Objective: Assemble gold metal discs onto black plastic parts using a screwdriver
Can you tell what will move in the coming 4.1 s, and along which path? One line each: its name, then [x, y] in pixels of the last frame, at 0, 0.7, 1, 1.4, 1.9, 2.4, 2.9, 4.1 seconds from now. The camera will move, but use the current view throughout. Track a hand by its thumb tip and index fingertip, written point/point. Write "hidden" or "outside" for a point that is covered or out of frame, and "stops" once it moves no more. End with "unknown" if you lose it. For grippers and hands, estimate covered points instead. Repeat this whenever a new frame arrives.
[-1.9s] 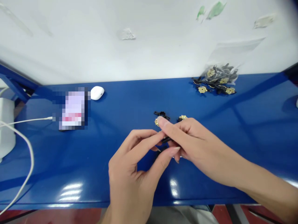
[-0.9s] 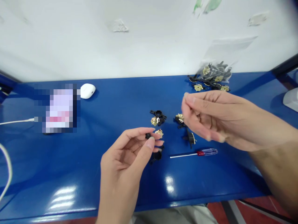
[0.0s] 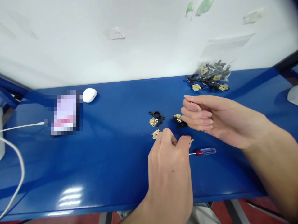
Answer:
black plastic part: hidden [141, 139] [135, 140] [127, 142] [137, 142] [142, 143] [147, 143] [150, 133]
left hand: [177, 148]/[190, 143] [164, 130]/[172, 125] [158, 136]/[165, 138] [153, 127]/[155, 138] [141, 127]/[147, 139] [147, 132]/[150, 130] [150, 129]/[158, 133] [153, 131]/[151, 130]
right hand: [182, 97]/[201, 114] [170, 110]/[177, 126] [160, 118]/[163, 135] [149, 130]/[153, 127] [154, 125]/[156, 125] [163, 117]/[168, 124] [165, 109]/[164, 122] [156, 137]/[148, 131]

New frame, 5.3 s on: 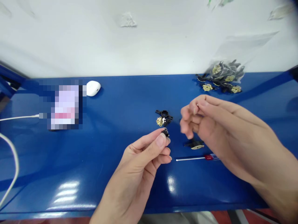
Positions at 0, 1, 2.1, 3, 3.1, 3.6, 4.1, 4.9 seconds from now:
black plastic part: [166, 133] hidden [171, 121] [170, 129] [170, 130] [173, 134] [173, 136] [168, 134]
right hand: [195, 99]/[193, 117] [200, 120]/[199, 156] [174, 136]/[172, 149] [191, 133]/[185, 136] [192, 132]/[186, 137] [189, 138]/[190, 143] unknown

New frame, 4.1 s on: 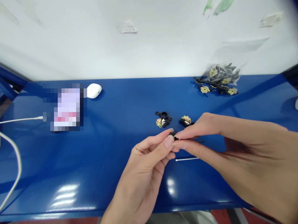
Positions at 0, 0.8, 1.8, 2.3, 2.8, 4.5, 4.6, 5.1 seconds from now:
left hand: [174, 134]/[170, 135] [164, 134]/[163, 130] [166, 135]/[166, 134] [167, 135]/[168, 133] [168, 136]/[169, 133] [170, 140]/[168, 137] [170, 139]/[169, 137] [168, 138]/[167, 134]

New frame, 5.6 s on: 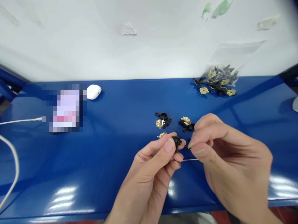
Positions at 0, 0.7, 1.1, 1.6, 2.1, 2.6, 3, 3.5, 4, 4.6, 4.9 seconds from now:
black plastic part: [177, 142] [179, 143] [179, 144] [186, 166] [190, 184] [178, 150] [177, 149] [182, 152] [187, 149] [186, 163] [185, 165]
left hand: [176, 135]/[176, 136] [177, 138]/[177, 139] [179, 141]/[179, 141] [188, 158]/[175, 160] [193, 177]/[182, 173] [175, 143]/[175, 143] [175, 145]/[179, 146] [178, 147]/[178, 141] [155, 144]/[165, 138] [146, 143]/[146, 153] [154, 138]/[142, 138]
right hand: [181, 143]/[193, 155] [174, 148]/[184, 149] [173, 148]/[184, 150] [168, 173]/[182, 149] [177, 199]/[177, 174] [169, 158]/[171, 147] [169, 156]/[172, 148] [173, 160]/[179, 152] [177, 160]/[186, 150] [172, 175]/[182, 161] [173, 174]/[182, 164]

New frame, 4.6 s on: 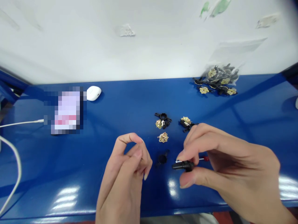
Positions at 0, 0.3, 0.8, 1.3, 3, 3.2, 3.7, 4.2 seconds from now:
black plastic part: [184, 166] [183, 168] [182, 166] [182, 164] [182, 170] [181, 170] [182, 172] [183, 177]
left hand: [144, 145]/[144, 155] [152, 140]/[140, 140] [170, 148]/[166, 159] [175, 152]/[174, 155] [182, 165]/[180, 163] [181, 164]/[181, 163] [179, 166]/[180, 166] [181, 167]/[181, 168]
right hand: [170, 178]/[180, 164] [171, 177]/[180, 167] [169, 177]/[179, 165] [172, 183]/[178, 164] [179, 191]/[184, 177] [186, 195]/[185, 172] [187, 188]/[183, 172] [186, 192]/[172, 172]

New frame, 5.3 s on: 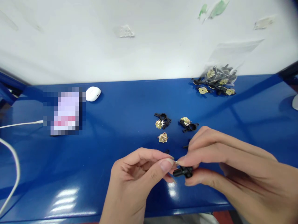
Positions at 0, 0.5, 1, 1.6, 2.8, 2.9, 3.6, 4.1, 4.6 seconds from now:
black plastic part: [184, 172] [182, 169] [180, 161] [180, 165] [182, 168] [182, 168] [184, 173] [187, 178] [184, 172]
left hand: [176, 153]/[173, 162] [157, 151]/[162, 156] [165, 151]/[166, 155] [181, 147]/[179, 154] [190, 148]/[183, 164] [184, 152]/[177, 164] [166, 167]/[155, 165] [175, 167]/[153, 167] [182, 161]/[148, 177]
right hand: [182, 181]/[181, 168] [189, 172]/[178, 167] [196, 163]/[186, 164] [197, 164]/[186, 171] [185, 168]/[179, 162] [183, 168]/[178, 163] [184, 174]/[179, 169] [187, 177]/[185, 176] [189, 174]/[184, 174]

